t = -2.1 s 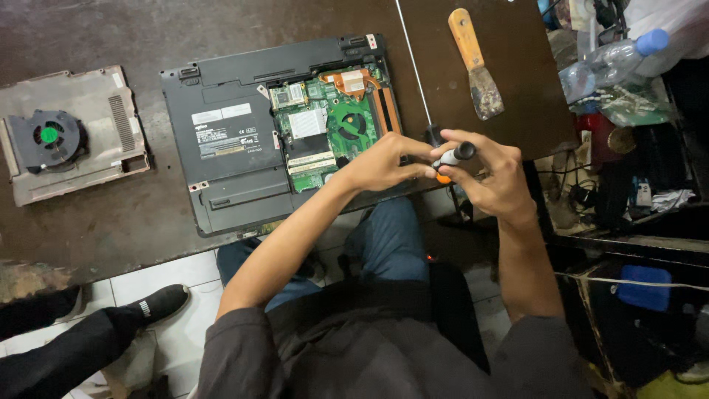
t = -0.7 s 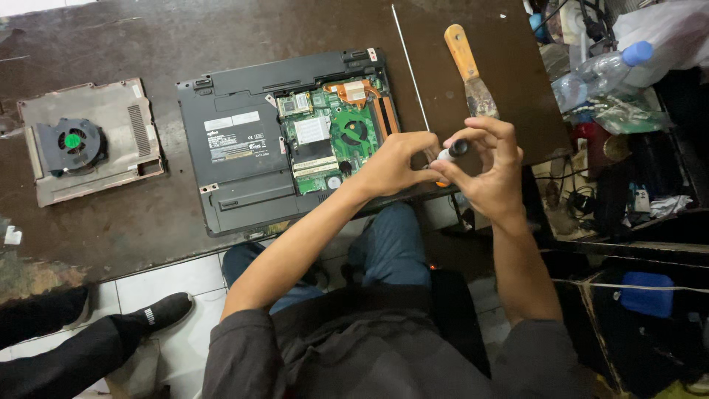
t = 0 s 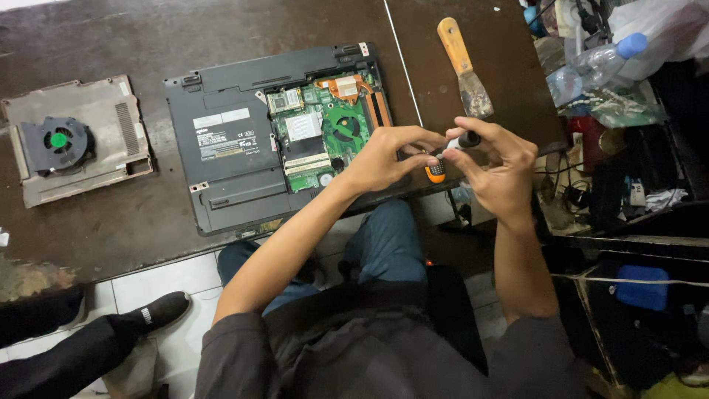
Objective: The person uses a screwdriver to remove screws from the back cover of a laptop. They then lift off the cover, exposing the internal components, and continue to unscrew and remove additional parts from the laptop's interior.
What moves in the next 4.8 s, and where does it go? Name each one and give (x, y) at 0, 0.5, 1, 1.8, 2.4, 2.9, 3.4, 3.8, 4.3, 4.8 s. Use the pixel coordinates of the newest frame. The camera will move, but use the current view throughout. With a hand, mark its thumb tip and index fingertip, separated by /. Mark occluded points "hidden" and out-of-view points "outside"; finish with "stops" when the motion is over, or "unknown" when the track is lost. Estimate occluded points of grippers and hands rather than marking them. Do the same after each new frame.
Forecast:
black and silver precision screwdriver: (454, 145) (450, 152) (430, 163) (424, 162) (442, 162) (435, 157) (461, 138) (480, 144) (453, 158) (446, 156)
left hand: (439, 164)/(446, 141) (438, 165)/(446, 151) (427, 178)/(431, 167) (428, 182)/(429, 164) (434, 180)/(430, 166) (426, 175)/(428, 165) (413, 155)/(422, 135) (391, 155)/(407, 148) (403, 183)/(409, 165) (401, 190)/(407, 170)
right hand: (441, 149)/(454, 122) (442, 156)/(450, 132) (429, 168)/(418, 153) (414, 174)/(415, 159) (420, 169)/(447, 127) (432, 166)/(429, 147) (466, 137)/(487, 108) (493, 140)/(517, 114) (455, 160)/(469, 135) (448, 160)/(454, 134)

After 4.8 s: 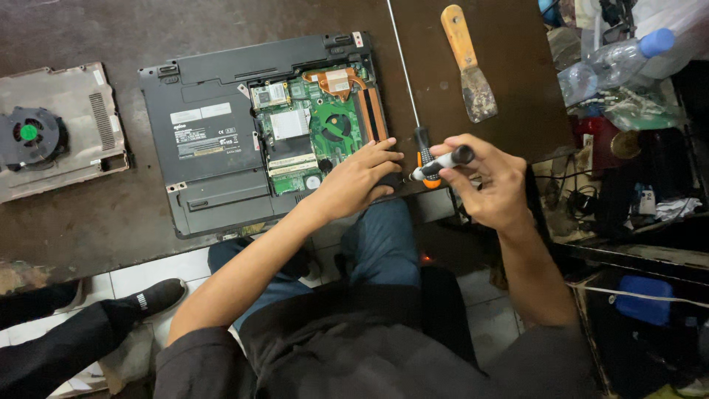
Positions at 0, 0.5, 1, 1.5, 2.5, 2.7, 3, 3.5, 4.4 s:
black and silver precision screwdriver: (439, 164) (414, 176) (421, 166) (431, 168) (430, 164) (434, 159) (428, 157) (434, 165) (435, 164)
left hand: (393, 193)/(399, 172) (395, 196)/(404, 166) (415, 183)/(417, 170) (423, 186)/(414, 172) (415, 182)/(421, 167) (417, 177)/(426, 165) (419, 180)/(416, 161) (416, 176)/(419, 162) (419, 177)/(428, 161)
right hand: (440, 168)/(448, 140) (418, 179)/(402, 152) (419, 175)/(407, 153) (411, 177)/(420, 157) (414, 174)/(419, 156) (423, 169)/(418, 139) (413, 176)/(414, 131) (418, 176)/(418, 143) (430, 169)/(434, 144)

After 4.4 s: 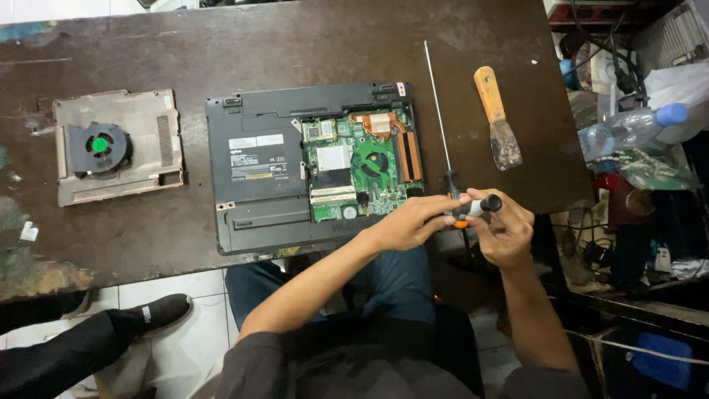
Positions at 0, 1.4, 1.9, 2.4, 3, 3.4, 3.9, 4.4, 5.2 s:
black and silver precision screwdriver: (471, 208) (465, 215) (502, 184) (440, 41) (425, 41) (418, 32) (425, 35) (428, 32) (424, 27)
left hand: (455, 219)/(464, 206) (453, 222)/(460, 207) (459, 223)/(448, 184) (456, 226)/(453, 214) (445, 210)/(449, 205) (418, 41)/(427, 2) (433, 42)/(435, 15) (434, 43)/(441, 11) (431, 44)/(428, 22)
right hand: (466, 213)/(472, 191) (454, 216)/(464, 202) (506, 184)/(492, 184) (436, 36)/(446, 21) (419, 52)/(416, 29) (407, 61)/(417, 53) (418, 59)/(423, 49) (412, 54)/(416, 58) (415, 60)/(416, 57)

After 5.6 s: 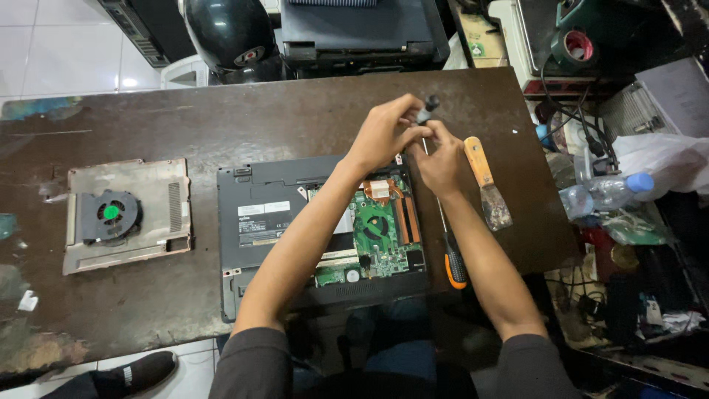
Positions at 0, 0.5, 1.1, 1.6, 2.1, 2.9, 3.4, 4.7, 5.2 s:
left hand: (431, 133)/(424, 110) (426, 135)/(426, 115) (424, 130)/(421, 114) (427, 132)/(417, 117) (430, 130)/(421, 108) (425, 127)/(424, 113) (426, 127)/(430, 109) (429, 127)/(420, 112) (266, 145)/(272, 139)
right hand: (411, 140)/(418, 132) (416, 136)/(414, 137) (413, 140)/(421, 123) (409, 143)/(420, 120) (420, 137)/(420, 121) (416, 135)/(418, 119) (416, 138)/(413, 120) (420, 129)/(428, 133) (412, 138)/(416, 125)

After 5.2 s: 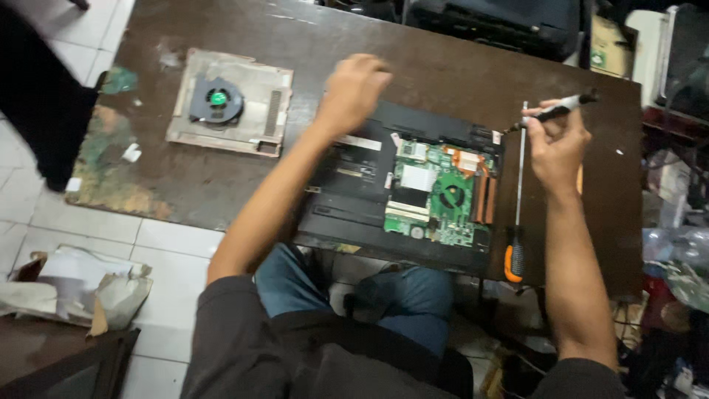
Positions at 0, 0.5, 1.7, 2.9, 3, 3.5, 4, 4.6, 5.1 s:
black and silver precision screwdriver: (551, 113) (553, 114) (522, 216) (450, 154) (450, 154) (428, 159) (417, 151) (417, 145) (414, 142)
left hand: (385, 79)/(389, 76) (315, 104)/(322, 85) (342, 101)/(342, 94) (381, 157)/(390, 121) (380, 164)/(389, 131) (375, 158)/(388, 130) (373, 152)/(387, 132) (419, 152)/(435, 132) (425, 155)/(422, 135)
right hand: (531, 118)/(542, 106) (537, 117)/(551, 105) (508, 222)/(524, 218) (429, 159)/(437, 147) (430, 157)/(439, 144) (408, 161)/(415, 152) (397, 158)/(398, 148) (402, 165)/(404, 174) (401, 154)/(413, 157)

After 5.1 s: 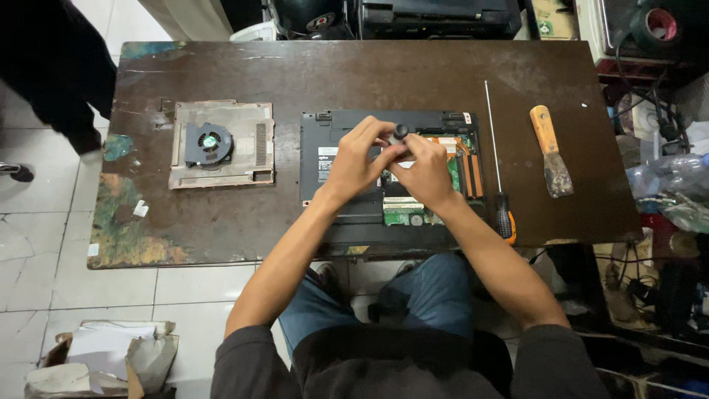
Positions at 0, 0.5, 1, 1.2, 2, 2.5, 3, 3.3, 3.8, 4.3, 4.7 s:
black and silver precision screwdriver: (394, 140) (393, 137) (389, 138) (388, 140) (387, 138) (388, 139) (394, 140) (395, 137) (400, 140) (385, 153) (378, 149)
left hand: (406, 148)/(399, 131) (408, 145)/(408, 121) (404, 145)/(390, 128) (406, 148)/(386, 133) (401, 143)/(391, 126) (390, 140)/(399, 118) (399, 144)/(391, 123) (393, 137)/(391, 111) (393, 169)/(397, 151) (387, 165)/(388, 164) (390, 166)/(385, 163)
right hand: (385, 154)/(397, 154) (386, 157)/(394, 159) (378, 168)/(385, 158) (386, 158)/(391, 146) (378, 157)/(387, 150) (382, 157)/(382, 133) (385, 156)/(392, 137) (390, 154)/(382, 133) (379, 158)/(387, 136) (390, 156)/(388, 157) (391, 154)/(389, 156)

